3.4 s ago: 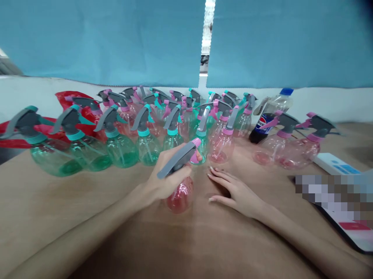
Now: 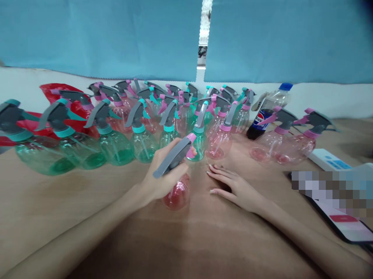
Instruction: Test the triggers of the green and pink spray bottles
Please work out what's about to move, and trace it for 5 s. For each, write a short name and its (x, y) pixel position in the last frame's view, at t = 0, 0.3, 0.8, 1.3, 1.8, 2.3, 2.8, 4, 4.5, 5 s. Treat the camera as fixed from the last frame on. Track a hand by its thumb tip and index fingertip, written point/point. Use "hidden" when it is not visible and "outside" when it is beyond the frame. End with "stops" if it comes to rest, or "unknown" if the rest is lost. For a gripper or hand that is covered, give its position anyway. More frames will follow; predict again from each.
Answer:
left hand: (184, 164)/(193, 157) (186, 164)/(197, 148) (187, 165)/(198, 145) (187, 165)/(199, 148) (188, 166)/(199, 149) (186, 165)/(199, 155) (188, 165)/(191, 162) (187, 165)/(198, 148) (187, 164)/(200, 148) (186, 163)/(198, 151)

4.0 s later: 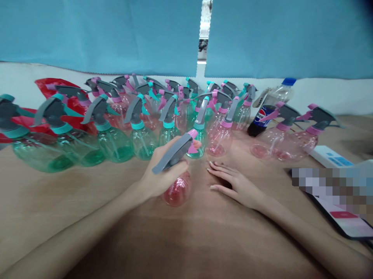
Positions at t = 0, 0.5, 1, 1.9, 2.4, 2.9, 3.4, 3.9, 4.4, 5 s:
left hand: (187, 162)/(198, 145) (187, 161)/(200, 145) (186, 160)/(199, 148) (187, 164)/(192, 160) (188, 160)/(199, 141) (187, 160)/(193, 152) (188, 160)/(198, 143) (188, 160)/(199, 146) (186, 159)/(193, 156) (186, 162)/(194, 155)

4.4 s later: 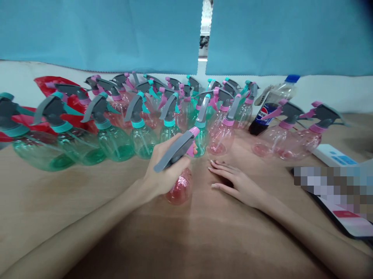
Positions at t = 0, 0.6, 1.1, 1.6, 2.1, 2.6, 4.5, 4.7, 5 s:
pink spray bottle with gray head: (179, 174) (178, 174) (174, 176) (208, 178) (259, 152) (250, 130) stops
pink spray bottle with gray head: (275, 134) (275, 134) (275, 134) (275, 134) (275, 134) (275, 134) (280, 145) (276, 151) (267, 164)
left hand: (187, 158)/(194, 155) (186, 161)/(194, 153) (187, 160)/(195, 149) (226, 158)/(221, 146) (256, 175)/(243, 149) (231, 176)/(235, 168) (251, 165)/(250, 163) (257, 159)/(251, 150) (280, 167)/(270, 132)
right hand: (215, 187)/(207, 169) (214, 184)/(207, 170) (207, 189)/(203, 171) (192, 203)/(206, 170) (251, 163)/(263, 142) (241, 140)/(256, 124) (271, 142)/(275, 135) unknown

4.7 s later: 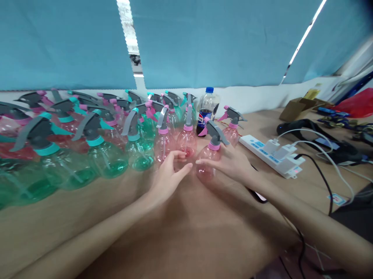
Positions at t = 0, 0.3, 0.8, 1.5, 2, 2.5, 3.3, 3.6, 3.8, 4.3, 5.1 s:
pink spray bottle with gray head: (207, 153) (194, 167) (136, 201) (98, 217) (97, 217) (95, 218) (90, 221) (96, 216) stops
left hand: (190, 164)/(187, 157) (200, 170)/(189, 140) (145, 177)/(143, 160) (99, 193)/(112, 171) (97, 196)/(112, 177) unknown

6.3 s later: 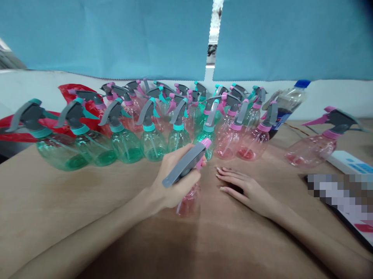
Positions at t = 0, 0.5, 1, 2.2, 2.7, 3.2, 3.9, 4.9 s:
left hand: (195, 174)/(200, 169) (196, 174)/(205, 162) (194, 173)/(205, 158) (196, 168)/(201, 163) (195, 171)/(200, 169) (193, 170)/(202, 163) (195, 170)/(205, 158) (195, 171)/(208, 154)

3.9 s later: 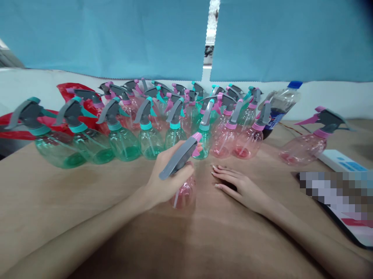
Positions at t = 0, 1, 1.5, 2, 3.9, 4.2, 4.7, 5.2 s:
pink spray bottle with gray head: (182, 179) (182, 178) (181, 178) (180, 179) hidden (181, 179) (182, 178) (198, 177)
right hand: (219, 187)/(210, 174) (219, 187)/(211, 175) (219, 187)/(211, 175) (219, 187)/(211, 175) (219, 187)/(211, 175) (219, 187)/(211, 175) (218, 187)/(210, 176) (222, 203)/(215, 179)

